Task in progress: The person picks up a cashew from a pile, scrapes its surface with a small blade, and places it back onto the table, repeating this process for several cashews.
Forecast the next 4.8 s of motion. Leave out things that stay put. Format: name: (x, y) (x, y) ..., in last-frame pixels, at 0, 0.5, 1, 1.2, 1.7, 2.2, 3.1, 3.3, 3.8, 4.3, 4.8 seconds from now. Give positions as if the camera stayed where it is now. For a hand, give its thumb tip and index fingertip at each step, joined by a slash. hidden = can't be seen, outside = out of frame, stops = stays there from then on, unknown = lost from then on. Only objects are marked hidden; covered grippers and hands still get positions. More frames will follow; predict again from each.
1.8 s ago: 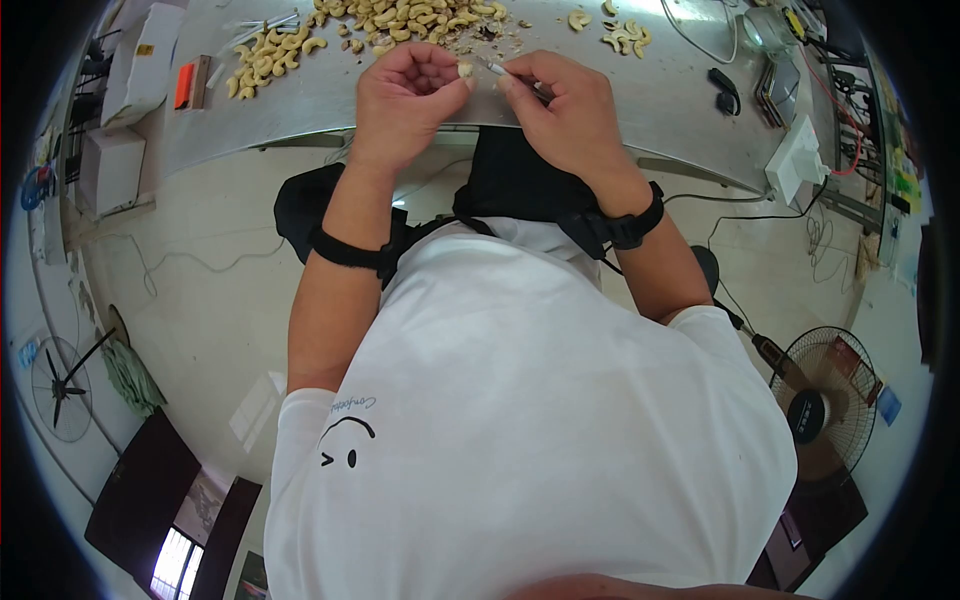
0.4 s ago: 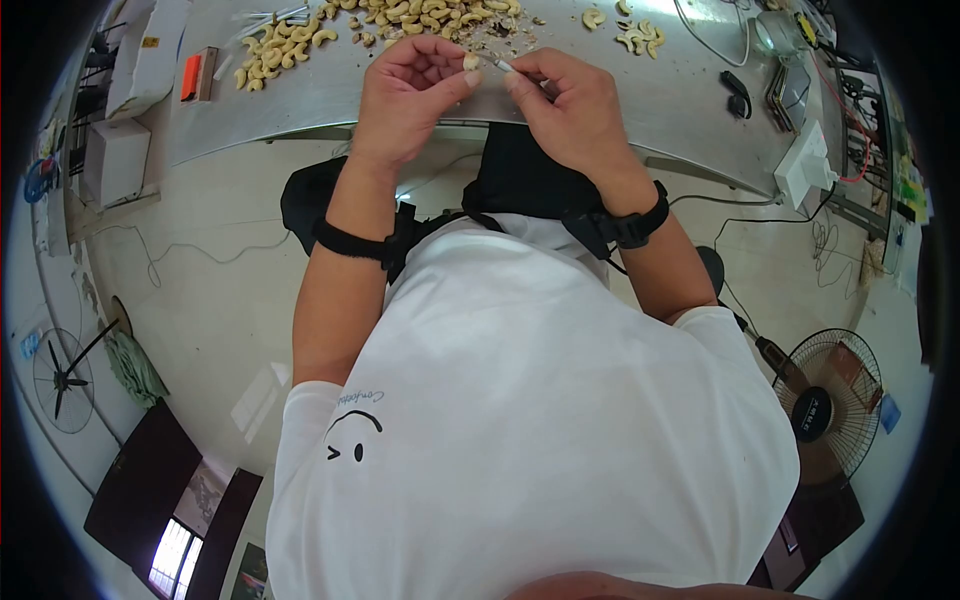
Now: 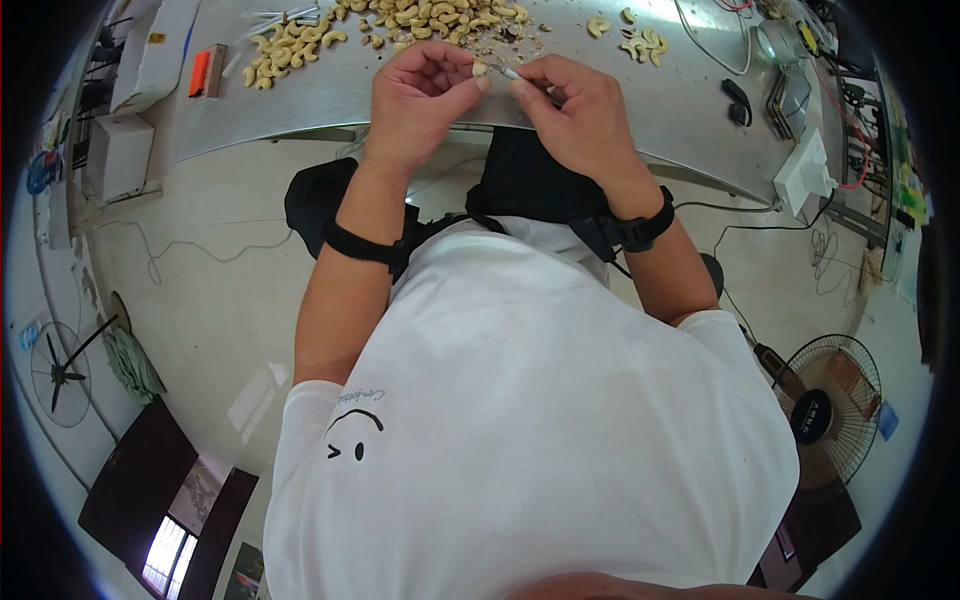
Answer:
pale cashew nut: (480, 69) (484, 73) (487, 75) (489, 75) (490, 75) (488, 74) (498, 77) (497, 79) (474, 58) (476, 69) (483, 73)
left hand: (483, 81)/(472, 59) (488, 85)/(468, 66) (488, 88)/(462, 75) (491, 89)/(459, 80) (491, 89)/(455, 83) (492, 91)/(455, 86) (497, 92)/(465, 90) (496, 95)/(464, 92) (463, 67)/(468, 51) (467, 85)/(456, 65) (480, 90)/(468, 71)

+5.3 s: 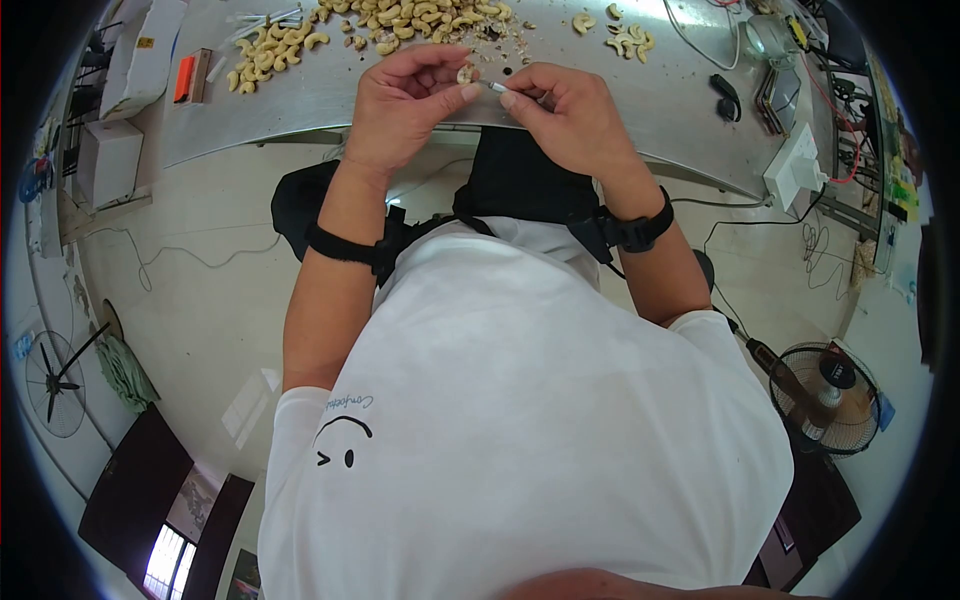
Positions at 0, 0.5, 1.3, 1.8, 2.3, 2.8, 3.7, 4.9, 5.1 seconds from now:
small metal scraping knife: (501, 88) (504, 86) (500, 82) (498, 81) (498, 85) (499, 82) (508, 70) (498, 80) (496, 76)
left hand: (469, 93)/(466, 55) (475, 90)/(470, 64) (456, 78)/(462, 48) (455, 80)/(465, 54) (454, 78)/(460, 48) (458, 83)/(465, 56) (459, 82)/(468, 59) (460, 75)/(468, 52) (459, 73)/(469, 49)
right hand: (509, 98)/(511, 93) (516, 98)/(517, 88) (506, 94)/(509, 81) (506, 94)/(506, 85) (504, 97)/(504, 89) (507, 94)/(508, 87) (514, 81)/(515, 72) (507, 90)/(506, 85) (507, 88)/(506, 83)

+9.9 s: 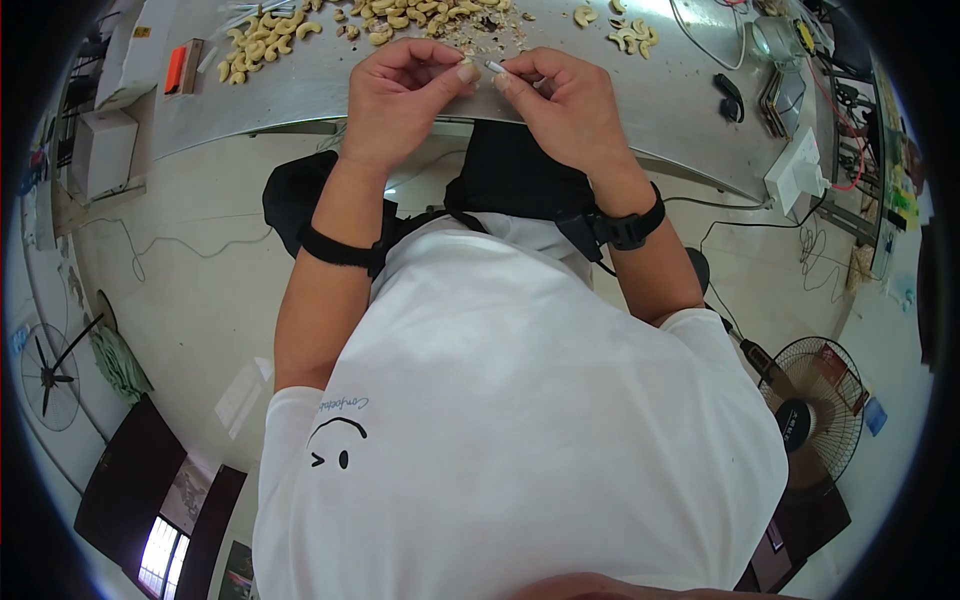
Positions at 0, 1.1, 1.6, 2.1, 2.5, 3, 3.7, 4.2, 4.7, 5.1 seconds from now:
pale cashew nut: (468, 61) (468, 64) (467, 57) (451, 42) (447, 51) stops
small metal scraping knife: (497, 69) (494, 69) (499, 63) (487, 61) (477, 62) (483, 51) (475, 62) stops
left hand: (465, 71)/(462, 57) (465, 72)/(461, 63) (463, 70)/(459, 57) (440, 54)/(437, 41) (438, 62)/(432, 46) (433, 60)/(430, 45) (440, 63)/(431, 48) (450, 67)/(432, 50) stops
right hand: (502, 80)/(506, 73) (499, 80)/(502, 72) (508, 75)/(511, 65) (492, 75)/(495, 67) (480, 75)/(484, 66) (489, 63)/(494, 52) (486, 75)/(487, 67) stops

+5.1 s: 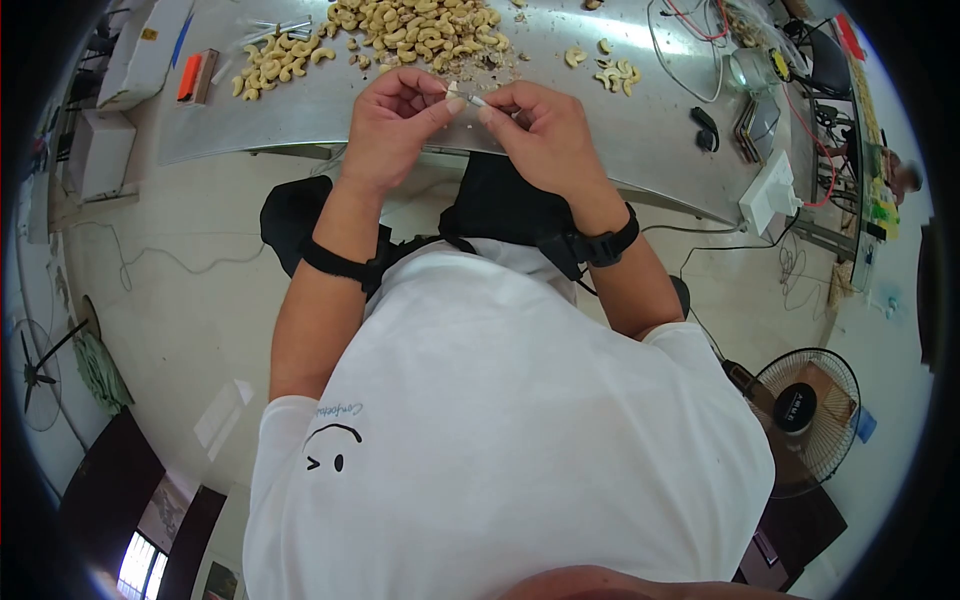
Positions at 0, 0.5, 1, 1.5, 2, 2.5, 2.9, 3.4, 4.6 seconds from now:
left hand: (451, 105)/(439, 89) (445, 100)/(439, 87) (444, 99)/(439, 86) (446, 100)/(439, 87) (450, 103)/(440, 89) (444, 104)/(438, 87) (440, 95)/(450, 73) (443, 96)/(456, 77) (452, 104)/(457, 84)

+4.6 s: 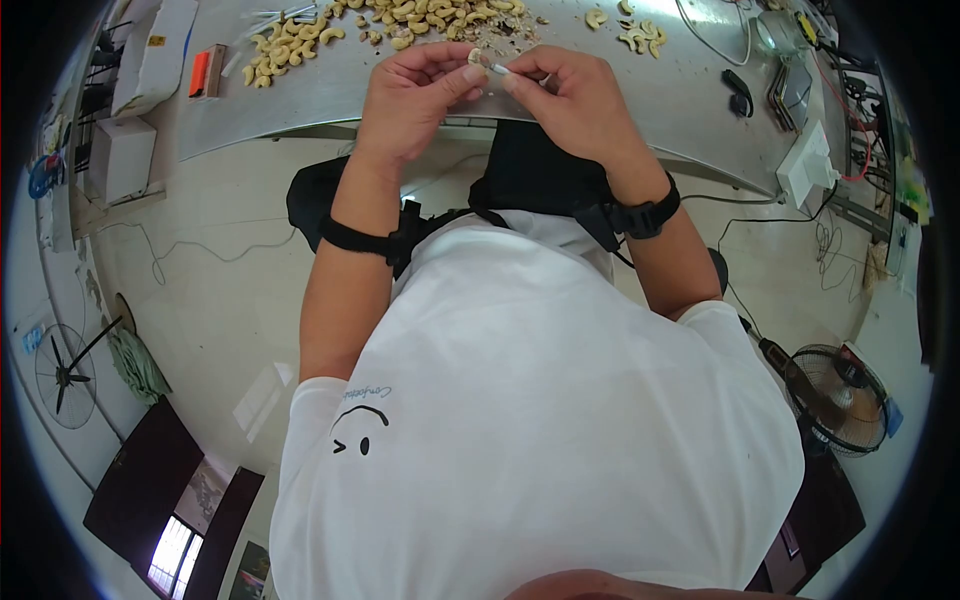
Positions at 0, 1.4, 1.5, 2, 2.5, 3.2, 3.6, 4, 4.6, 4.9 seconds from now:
small metal scraping knife: (501, 70) (503, 70) (503, 69) (510, 56) (502, 66) (515, 67) (510, 82) stops
left hand: (468, 71)/(472, 51) (457, 64)/(471, 47) (457, 64)/(471, 47) (458, 65)/(468, 52) (461, 66)/(469, 50) (472, 75)/(474, 58) (473, 84)/(467, 63) (482, 88)/(470, 73) stops
right hand: (512, 82)/(512, 76) (514, 81)/(515, 76) (511, 81)/(511, 74) (517, 69)/(518, 59) (512, 77)/(513, 71) (520, 79)/(522, 71) (519, 94)/(521, 90) (522, 100)/(526, 97) (525, 97)/(529, 94) (526, 93)/(528, 84)

